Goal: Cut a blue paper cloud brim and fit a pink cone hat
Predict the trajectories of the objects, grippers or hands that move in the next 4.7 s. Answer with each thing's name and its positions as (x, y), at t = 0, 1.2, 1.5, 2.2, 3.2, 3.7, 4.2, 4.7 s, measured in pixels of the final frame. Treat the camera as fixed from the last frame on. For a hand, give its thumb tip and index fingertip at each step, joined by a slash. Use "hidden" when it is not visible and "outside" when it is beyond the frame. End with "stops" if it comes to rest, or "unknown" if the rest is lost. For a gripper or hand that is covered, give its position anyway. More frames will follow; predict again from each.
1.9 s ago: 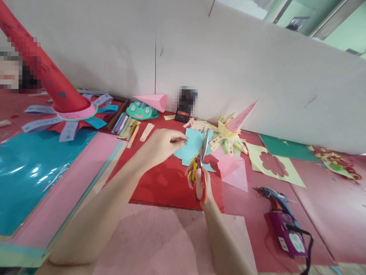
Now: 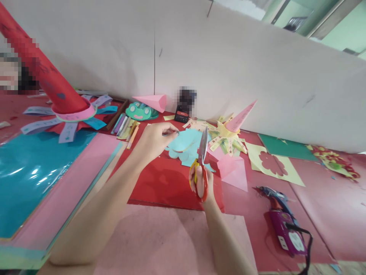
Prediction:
scissors with red and yellow handles: (201, 163) (216, 159) stops
blue scalloped paper brim: (183, 155) (183, 155) (186, 157) (200, 153) (198, 160) (189, 150) (185, 153) (187, 169)
blue paper semicircle: (182, 141) (160, 140) stops
left hand: (178, 133)/(178, 135) (173, 152)/(173, 152) (176, 157)/(174, 155) (195, 145)/(195, 163) (195, 157)/(192, 155) (178, 141)/(179, 141) (183, 139)/(181, 141) (187, 149)/(188, 149)
right hand: (197, 165)/(192, 176) (210, 161)/(208, 160) (204, 161)/(202, 161) (202, 158)/(201, 161) unknown

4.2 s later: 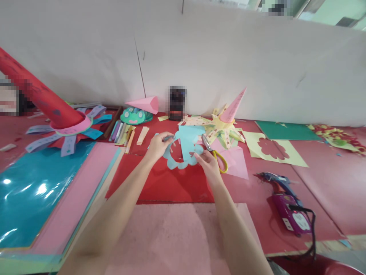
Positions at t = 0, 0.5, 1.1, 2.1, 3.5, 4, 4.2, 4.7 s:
blue scalloped paper brim: (181, 150) (184, 166) (186, 159) (178, 161) (177, 165) (177, 172) stops
left hand: (176, 137)/(175, 139) (182, 146)/(183, 146) (173, 159)/(174, 158) (165, 162)/(161, 163) (163, 164)/(163, 162) (172, 172)/(171, 157) (175, 179)/(174, 161) (158, 126)/(158, 119)
right hand: (195, 153)/(195, 151) (197, 152)/(193, 156) (199, 150)/(195, 149) (193, 154)/(189, 158) (192, 156)/(192, 161) (190, 163)/(188, 164) (191, 161)/(189, 162) (194, 157)/(192, 157)

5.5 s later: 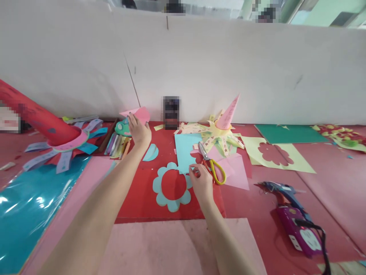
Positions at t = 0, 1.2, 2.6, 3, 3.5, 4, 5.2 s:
plain pink paper cone: (139, 115) (185, 176) (173, 179) (175, 182) (173, 185) stops
left hand: (147, 124)/(135, 113) (157, 185)/(168, 184) (167, 192)/(163, 167) (169, 195)/(166, 169) (159, 182)/(153, 166) (158, 186)/(156, 172) (160, 184)/(163, 175)
right hand: (191, 168)/(189, 168) (184, 172)/(193, 153) (191, 166)/(188, 167) (187, 173)/(184, 171) (191, 173)/(189, 172) (187, 178)/(187, 179) (191, 176)/(189, 175)

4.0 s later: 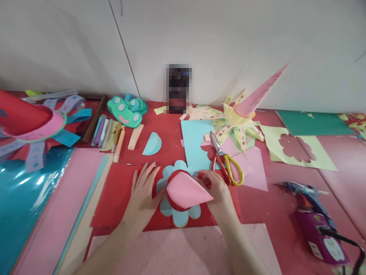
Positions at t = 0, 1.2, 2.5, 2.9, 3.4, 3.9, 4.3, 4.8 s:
plain pink paper cone: (186, 191) (186, 191) (186, 191) (186, 191) (186, 191) (186, 191) (186, 191) (176, 187)
left hand: (162, 185)/(159, 168) (165, 183)/(167, 172) (162, 180)/(159, 188) (160, 180)/(158, 183) (161, 186)/(166, 181) stops
right hand: (197, 177)/(197, 177) (202, 175)/(199, 172) (201, 174)/(203, 178) (200, 174)/(200, 177) (195, 182)/(191, 166) (201, 183)/(190, 179) (188, 207)/(186, 178) (186, 194)/(185, 176)

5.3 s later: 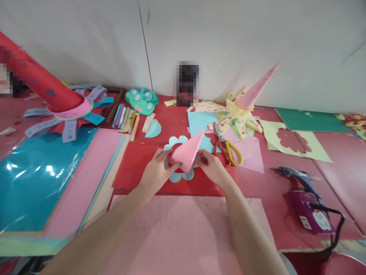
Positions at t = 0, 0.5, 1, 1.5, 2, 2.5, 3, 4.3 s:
blue scalloped paper brim: (181, 160) (182, 158) (184, 156) (182, 162) (185, 157) (184, 159) (183, 161) (185, 167)
plain pink paper cone: (187, 153) (186, 147) (189, 142) (185, 152) (186, 150) (186, 151) (186, 151) (192, 156)
left hand: (179, 162)/(174, 152) (170, 158)/(170, 154) (171, 156)/(170, 147) (168, 156)/(169, 152) (168, 152)/(169, 144) (165, 155)/(170, 147) (164, 152)/(168, 148) (168, 158)/(175, 146)
right hand: (195, 159)/(193, 157) (200, 155)/(195, 154) (200, 153)/(198, 144) (200, 160)/(194, 156) (202, 151)/(202, 140) (203, 154)/(201, 148) (205, 153)/(201, 151) (189, 172)/(192, 143)

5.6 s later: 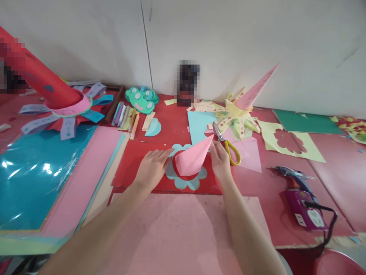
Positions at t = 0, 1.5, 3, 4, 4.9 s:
plain pink paper cone: (192, 159) (189, 160) (189, 151) (190, 162) (193, 157)
left hand: (168, 157)/(173, 150) (186, 174)/(182, 146) (183, 167)/(179, 141) (173, 155)/(172, 137) (170, 152)/(171, 144)
right hand: (211, 143)/(206, 144) (205, 146)/(200, 148) (203, 146)/(198, 146) (216, 143)/(199, 144) (189, 165)/(188, 146)

